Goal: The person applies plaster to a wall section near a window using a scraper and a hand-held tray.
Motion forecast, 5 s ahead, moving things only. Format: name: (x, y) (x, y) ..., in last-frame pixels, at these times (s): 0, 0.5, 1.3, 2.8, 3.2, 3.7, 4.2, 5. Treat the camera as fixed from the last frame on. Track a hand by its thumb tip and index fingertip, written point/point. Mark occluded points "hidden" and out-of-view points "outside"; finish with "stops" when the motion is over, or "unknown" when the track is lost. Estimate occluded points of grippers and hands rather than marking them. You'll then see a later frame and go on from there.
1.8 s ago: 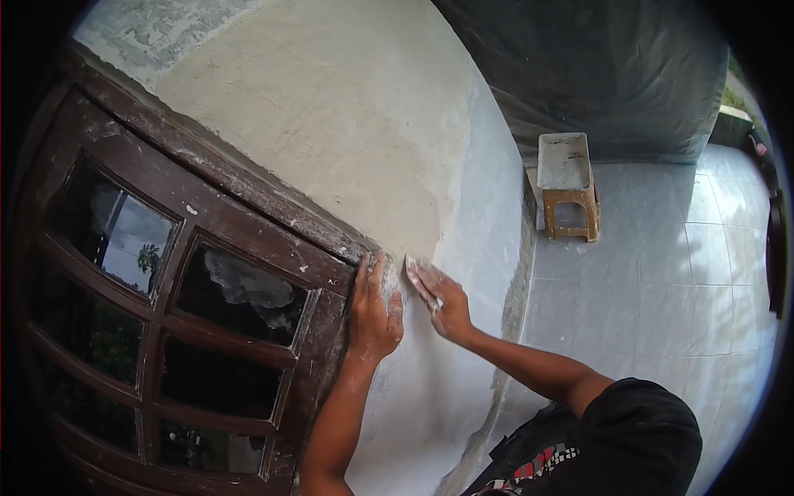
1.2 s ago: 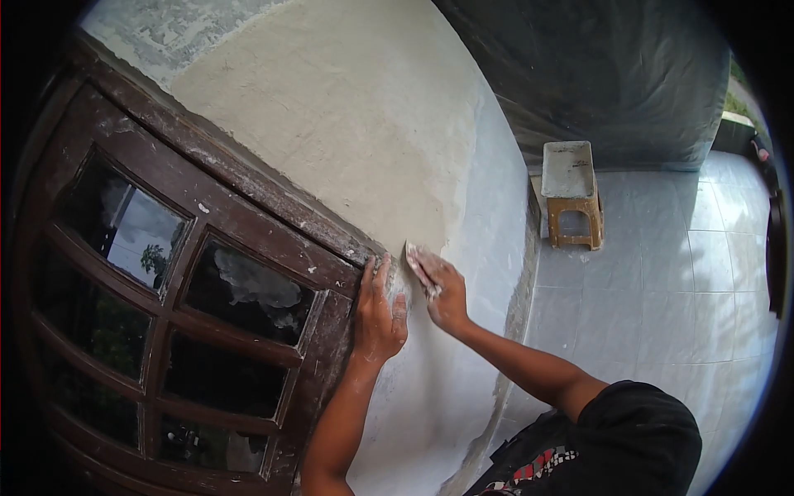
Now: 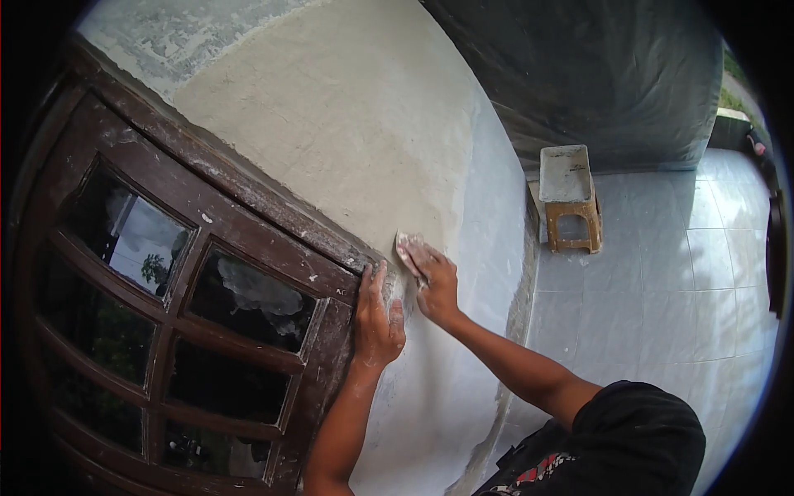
plaster-covered scraper: (408, 254) (409, 211) (408, 289) (452, 222) (450, 299) (455, 274) (415, 290) (433, 331)
right hand: (418, 270)/(405, 246) (423, 227)/(409, 197) (418, 302)/(400, 282) (453, 232)/(449, 216) (450, 309)/(443, 291) (465, 274)/(460, 266) (425, 308)/(414, 283) (444, 340)/(427, 329)

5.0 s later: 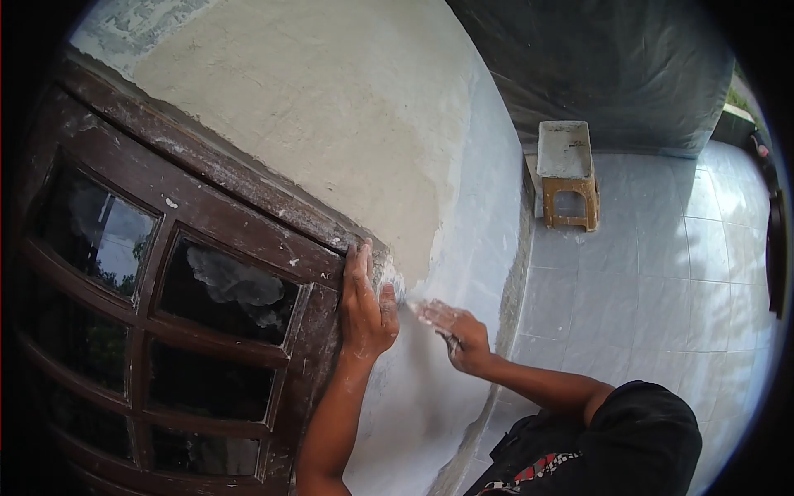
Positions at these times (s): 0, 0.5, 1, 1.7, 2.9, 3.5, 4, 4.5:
plaster-covered scraper: (428, 317) (430, 341) (432, 318) (451, 170) (426, 191) (424, 196) (424, 196) (422, 184)
right hand: (439, 326)/(421, 315) (441, 349)/(432, 327) (439, 328)/(435, 305) (460, 185)/(455, 162) (444, 217)/(432, 207) (440, 224)/(427, 206) (439, 224)/(422, 201) (438, 211)/(421, 193)

